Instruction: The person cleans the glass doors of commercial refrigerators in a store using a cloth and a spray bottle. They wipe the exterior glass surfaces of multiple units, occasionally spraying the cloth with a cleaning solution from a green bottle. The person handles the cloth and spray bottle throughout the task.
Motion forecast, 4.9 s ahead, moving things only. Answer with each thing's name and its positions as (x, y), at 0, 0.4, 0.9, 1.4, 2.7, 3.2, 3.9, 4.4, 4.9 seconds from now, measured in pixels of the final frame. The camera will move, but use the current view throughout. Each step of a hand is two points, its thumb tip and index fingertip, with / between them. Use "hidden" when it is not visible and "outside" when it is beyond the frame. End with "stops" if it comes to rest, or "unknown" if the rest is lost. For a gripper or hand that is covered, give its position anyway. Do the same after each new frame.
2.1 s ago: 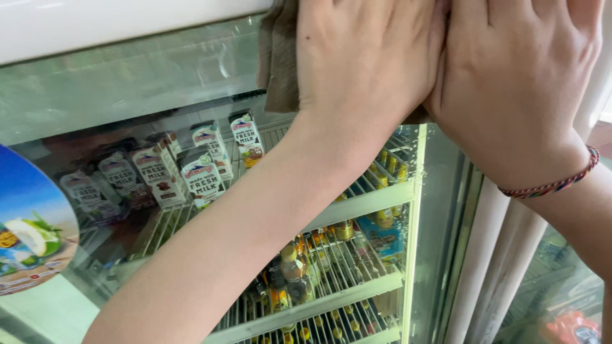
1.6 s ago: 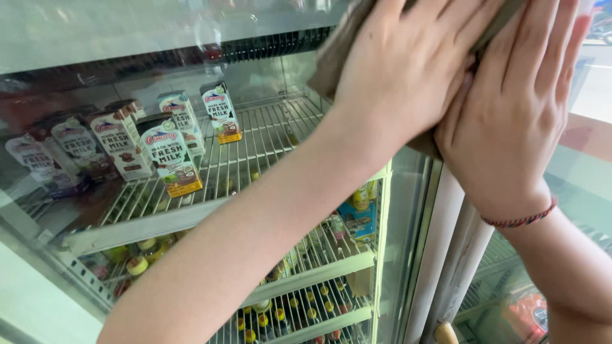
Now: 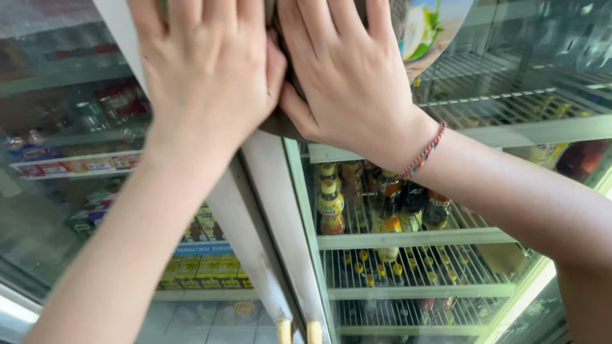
olive-brown cloth: (277, 48) (320, 249) (367, 198) (390, 295) (564, 220) (503, 335) outside (579, 334) (516, 276)
left hand: (254, 66)/(244, 2) (316, 266)/(292, 246) (340, 216)/(342, 189) (388, 312)/(379, 288) (552, 267)/(540, 231) (500, 340)/(496, 318) outside (556, 338)/(578, 324) (508, 300)/(503, 274)
right hand: (286, 91)/(297, 13) (323, 273)/(326, 241) (374, 222)/(384, 187) (396, 314)/(398, 291) (563, 254)/(572, 230) (508, 343)/(508, 322) outside outside/(580, 329) (523, 312)/(533, 281)

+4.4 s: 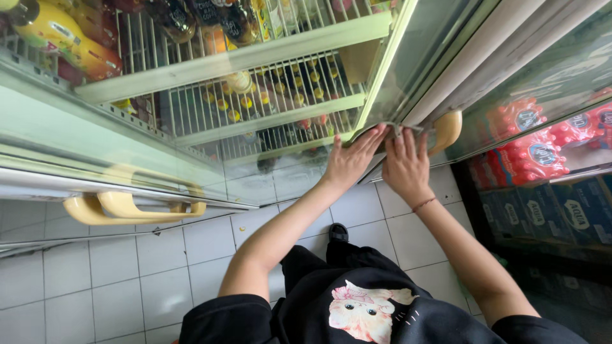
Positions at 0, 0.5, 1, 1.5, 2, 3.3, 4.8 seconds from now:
olive-brown cloth: (387, 136) (319, 92) (256, 179) (177, 146) (200, 175) (295, 156) (339, 147)
left hand: (370, 143)/(383, 129) (304, 124)/(290, 96) (255, 193)/(239, 175) (153, 136)/(118, 118) (198, 181)/(158, 177) (305, 169)/(287, 147) (370, 152)/(366, 137)
right hand: (390, 154)/(392, 130) (331, 129)/(343, 95) (278, 195)/(267, 177) (205, 150)/(187, 122) (229, 181)/(213, 170) (317, 193)/(320, 187) (370, 186)/(379, 180)

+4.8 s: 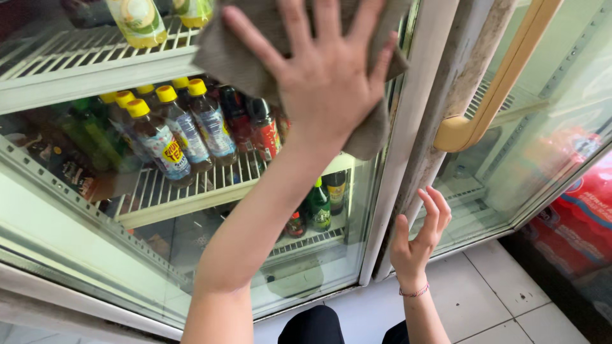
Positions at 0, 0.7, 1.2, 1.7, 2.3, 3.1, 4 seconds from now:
olive-brown cloth: (311, 53) (369, 242) (328, 274) (295, 256) (237, 220) (190, 229) (145, 268)
left hand: (390, 46)/outside (366, 253)/(386, 243) (331, 279)/(348, 264) (322, 260)/(301, 243) (294, 213)/(244, 185) (235, 225)/(179, 213) (185, 249)/(139, 236)
right hand: (402, 215)/(420, 192) (396, 252)/(404, 231) (372, 274)/(376, 254) (348, 270)/(350, 252) (315, 285)/(315, 265) (272, 299)/(267, 281) (253, 303)/(247, 285)

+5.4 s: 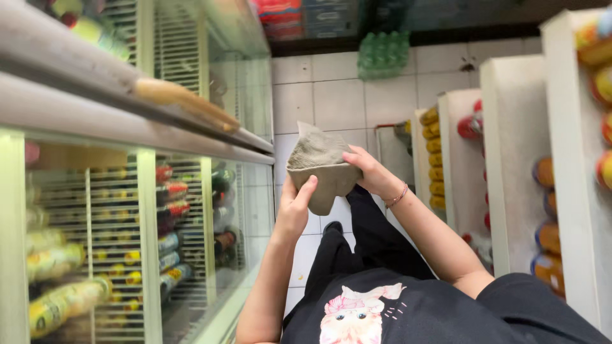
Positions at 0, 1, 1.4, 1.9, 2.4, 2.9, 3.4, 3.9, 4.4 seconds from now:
olive-brown cloth: (321, 168) (602, 336) (599, 342) (591, 333) (591, 333) (591, 333) hidden hidden hidden
grey checkered cloth: hidden outside outside outside outside (318, 339) outside outside hidden
left hand: (310, 177)/(309, 155) (609, 322)/outside outside outside outside outside/(298, 283) outside outside unknown
right hand: (344, 155)/(330, 152) outside outside outside outside (348, 328)/(340, 290) (224, 240)/(206, 229) outside outside

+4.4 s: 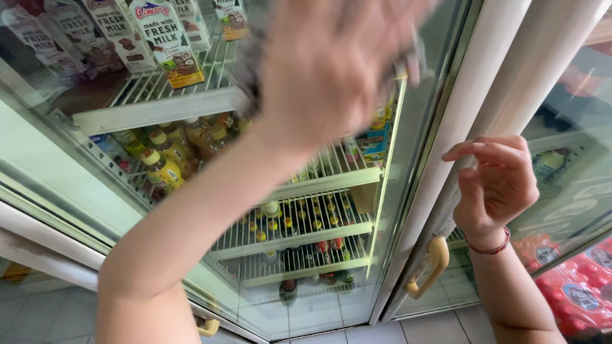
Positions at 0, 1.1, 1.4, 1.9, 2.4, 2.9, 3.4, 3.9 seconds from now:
grey checkered cloth: (330, 57) outside outside (174, 51) (17, 149) (21, 86) (121, 122) (298, 240)
left hand: (383, 109)/(408, 93) outside outside (168, 49)/(194, 8) (85, 166)/(64, 150) (102, 107)/(89, 68) (202, 145)/(197, 123) (299, 228)/(324, 227)
right hand: (471, 161)/(477, 148) (526, 62)/(540, 38) (437, 64)/(459, 16) (246, 115)/(203, 56) (168, 187)/(144, 161) (177, 231)/(181, 209) (319, 236)/(330, 219) (384, 262)/(382, 247)

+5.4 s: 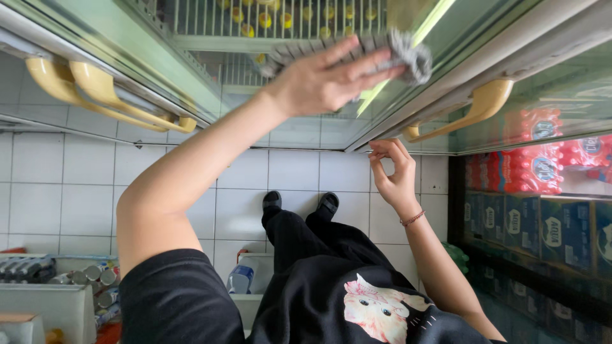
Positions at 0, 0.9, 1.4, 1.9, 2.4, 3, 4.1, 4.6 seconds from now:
grey checkered cloth: (352, 59) (103, 29) (179, 80) (204, 89) (231, 95) (270, 88) (346, 114) (358, 125)
left hand: (350, 74)/(364, 69) (148, 31)/(130, 13) (192, 101)/(193, 88) (220, 99)/(220, 92) (242, 103)/(226, 90) (273, 94)/(266, 85) (347, 123)/(358, 119) (359, 123)/(371, 122)
right hand: (375, 157)/(371, 145) (294, 153)/(287, 142) (267, 129)/(263, 115) (296, 130)/(291, 121) (311, 150)/(312, 149) (325, 143)/(327, 141) (325, 195)/(328, 197) unknown

